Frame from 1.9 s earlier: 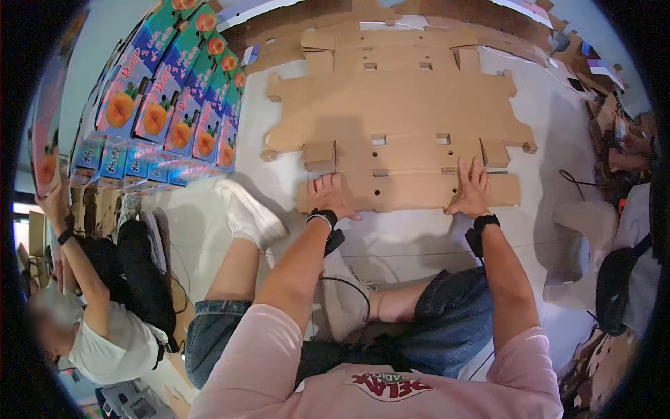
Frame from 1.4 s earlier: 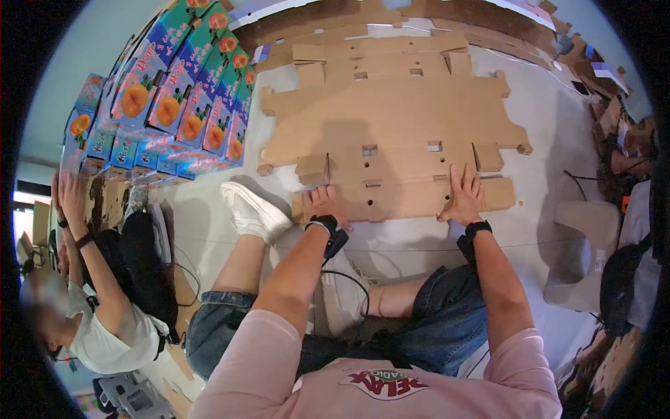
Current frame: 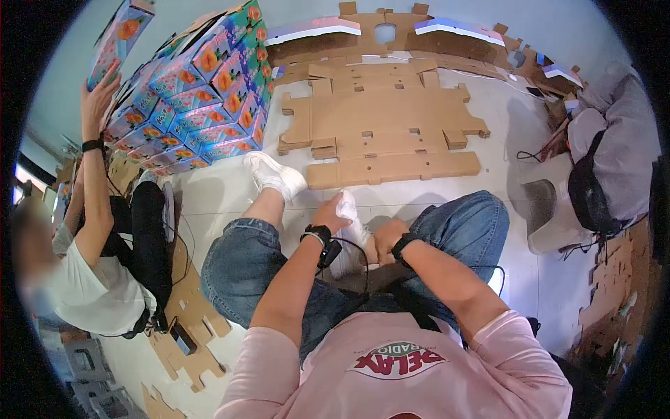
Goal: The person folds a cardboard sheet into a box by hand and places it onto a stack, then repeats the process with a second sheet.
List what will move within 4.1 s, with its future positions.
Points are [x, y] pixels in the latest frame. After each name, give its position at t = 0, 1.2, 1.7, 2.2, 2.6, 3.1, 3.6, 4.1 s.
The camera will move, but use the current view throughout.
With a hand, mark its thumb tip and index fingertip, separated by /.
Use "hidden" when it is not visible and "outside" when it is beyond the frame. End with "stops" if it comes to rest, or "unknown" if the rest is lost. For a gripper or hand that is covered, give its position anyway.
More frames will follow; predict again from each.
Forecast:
colorful peach-print cardboard box: [120, 40] [196, 30] [195, 29] [192, 29] [186, 4] [299, 33] [386, 112] [387, 136]
left hand: [348, 223]/[338, 193] [230, 37]/[207, 18] [192, 32]/[172, 28] [180, 40]/[164, 40] [182, 43]/[157, 34] [278, 92]/[258, 47] [387, 157]/[367, 123] [401, 186]/[377, 167]
right hand: [385, 253]/[385, 243] [483, 198]/[482, 182] [482, 208]/[481, 195] [483, 203]/[487, 196] [486, 213]/[490, 206] [505, 226]/[508, 192] [500, 203]/[499, 191] [428, 191]/[422, 172]

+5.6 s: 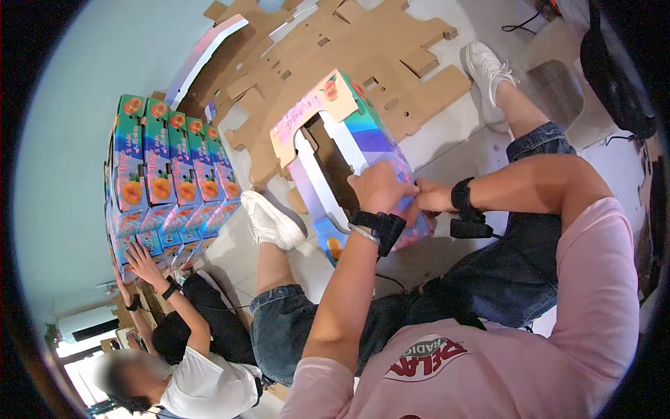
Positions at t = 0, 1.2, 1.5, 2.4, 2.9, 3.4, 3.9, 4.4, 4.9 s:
colorful peach-print cardboard box: [343, 162] [334, 157] [335, 163] [342, 167] [335, 156] [309, 165] [318, 164] stops
left hand: [411, 189]/[392, 180] [397, 183]/[384, 194] [397, 202]/[383, 213] [315, 201]/[290, 189] [336, 240]/[328, 215] [358, 225]/[295, 202] [374, 231]/[304, 208] [379, 237]/[303, 214] [384, 238]/[303, 214]
right hand: [408, 220]/[409, 196] [408, 232]/[410, 203] [408, 221]/[407, 224] [384, 144]/[377, 165] [393, 120]/[385, 137] [344, 208]/[336, 182] [352, 232]/[358, 205] [359, 238]/[363, 221] [362, 242]/[368, 223]

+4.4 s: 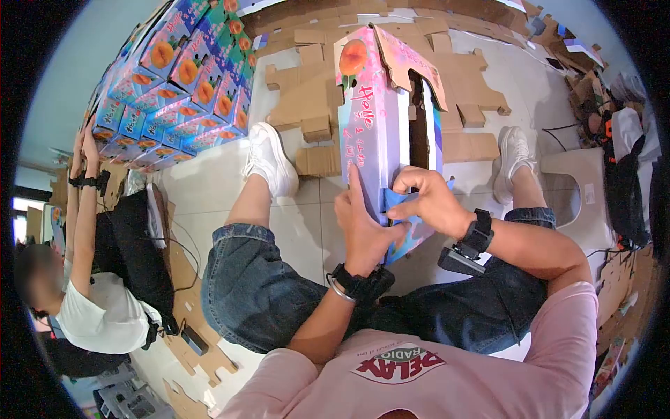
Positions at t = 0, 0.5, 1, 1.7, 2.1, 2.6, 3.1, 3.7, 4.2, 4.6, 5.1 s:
colorful peach-print cardboard box: [389, 134] [391, 132] [399, 144] [406, 153] [395, 130] [373, 54] [398, 82] [382, 95] [384, 90] [368, 92] [395, 78]
left hand: [402, 225]/[349, 168] [404, 228]/[349, 168] [403, 240]/[354, 173] [402, 240]/[359, 188] [376, 212]/[356, 176] [435, 208]/[359, 145] [192, 146]/[230, 128] [233, 149]/[255, 145] [238, 150]/[258, 145] [239, 144]/[264, 138] [353, 136]/[368, 132]
right hand: [392, 215]/[404, 202] [394, 220]/[409, 205] [390, 222]/[400, 197] [389, 228]/[388, 200] [450, 255]/[449, 254] [464, 160]/[444, 151] [522, 146]/[492, 129] [515, 149]/[490, 112] [538, 104]/[504, 100] [520, 102]/[488, 106] [427, 143]/[397, 153]

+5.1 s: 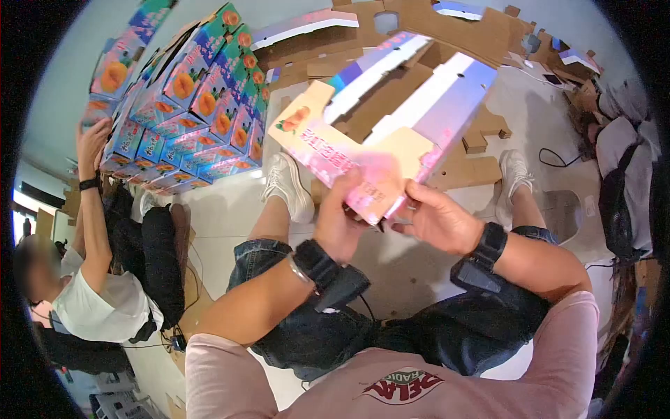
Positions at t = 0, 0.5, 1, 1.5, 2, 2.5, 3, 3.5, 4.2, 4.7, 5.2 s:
colorful peach-print cardboard box: [387, 117] [411, 112] [402, 140] [400, 133] [392, 130] [416, 138] [418, 138] [412, 134] [404, 149] [386, 96] [398, 128]
left hand: [352, 170]/[367, 166] [400, 155]/[416, 159] [366, 157]/[366, 157] [316, 145]/[338, 147] [366, 155]/[365, 141] [415, 209]/[381, 156] [418, 210]/[387, 155] [411, 201]/[375, 155] [387, 176]/[374, 163] [368, 74]/[366, 73] [378, 158]/[386, 165]
right hand: [415, 174]/[392, 183] [445, 167]/[438, 155] [470, 148]/[442, 146] [468, 157]/[441, 151] [449, 148]/[452, 136] [415, 174]/[433, 159] [421, 182]/[435, 176] [425, 193]/[432, 184] [418, 233]/[412, 244] [467, 134]/[469, 120] [475, 148]/[485, 146]

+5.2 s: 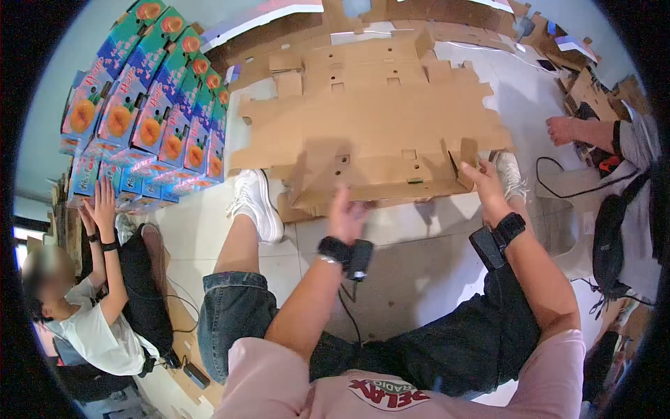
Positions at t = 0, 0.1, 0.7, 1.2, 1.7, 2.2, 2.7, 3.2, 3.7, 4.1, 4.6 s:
colorful peach-print cardboard box: [109, 71] [109, 71] [109, 71] [109, 71] [109, 71] [109, 71] [109, 71] [109, 71] [107, 72] [109, 66] [199, 30]
left hand: [342, 184]/[354, 183] [301, 195]/[308, 193] [315, 217]/[311, 214] [315, 203]/[310, 201] [328, 192]/[318, 188] [326, 224]/[308, 185] [308, 221]/[305, 184] [206, 127]/[187, 94] [94, 95]/[88, 91] [89, 104]/[69, 98] [178, 202]/[110, 160]
right hand: [463, 164]/[476, 158] [461, 170]/[471, 162] [469, 167]/[468, 164] [465, 177]/[465, 169] [477, 171]/[470, 187] [440, 195]/[455, 159] [440, 201]/[456, 158] [452, 190]/[457, 159] [456, 193]/[462, 160] [458, 191]/[458, 160] [447, 192]/[451, 160]

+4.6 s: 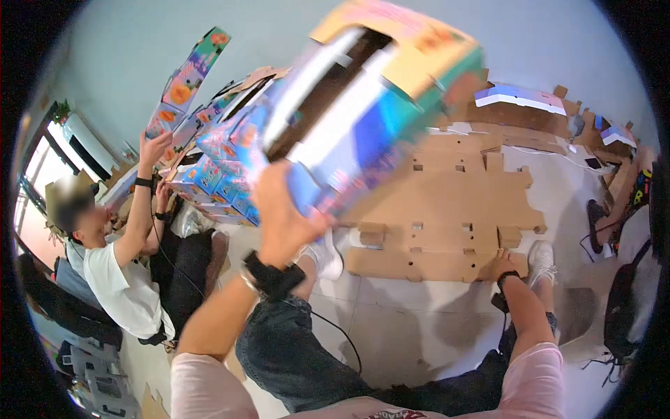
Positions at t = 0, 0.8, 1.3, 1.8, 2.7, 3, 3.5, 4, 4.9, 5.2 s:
colorful peach-print cardboard box: [356, 110] [389, 250] [395, 247] [405, 259] [424, 245] [435, 240] [421, 242] [436, 242] [404, 217] [413, 232]
left hand: [324, 212]/[290, 164] [426, 302]/[392, 276] [424, 284]/[401, 278] [436, 293]/[411, 270] [382, 299]/[374, 283] [388, 312]/[392, 281] [408, 322]/[373, 280] [417, 329]/[388, 283] [423, 322]/[393, 281] [337, 279]/[334, 268]
right hand: [490, 277]/[498, 251] [427, 324]/[436, 307] [419, 315]/[423, 310] [438, 324]/[454, 277] [484, 291]/[471, 270] [497, 288]/[480, 271] [428, 297]/[441, 264] [417, 319]/[431, 305] [437, 299]/[427, 291] [497, 272]/[481, 263]

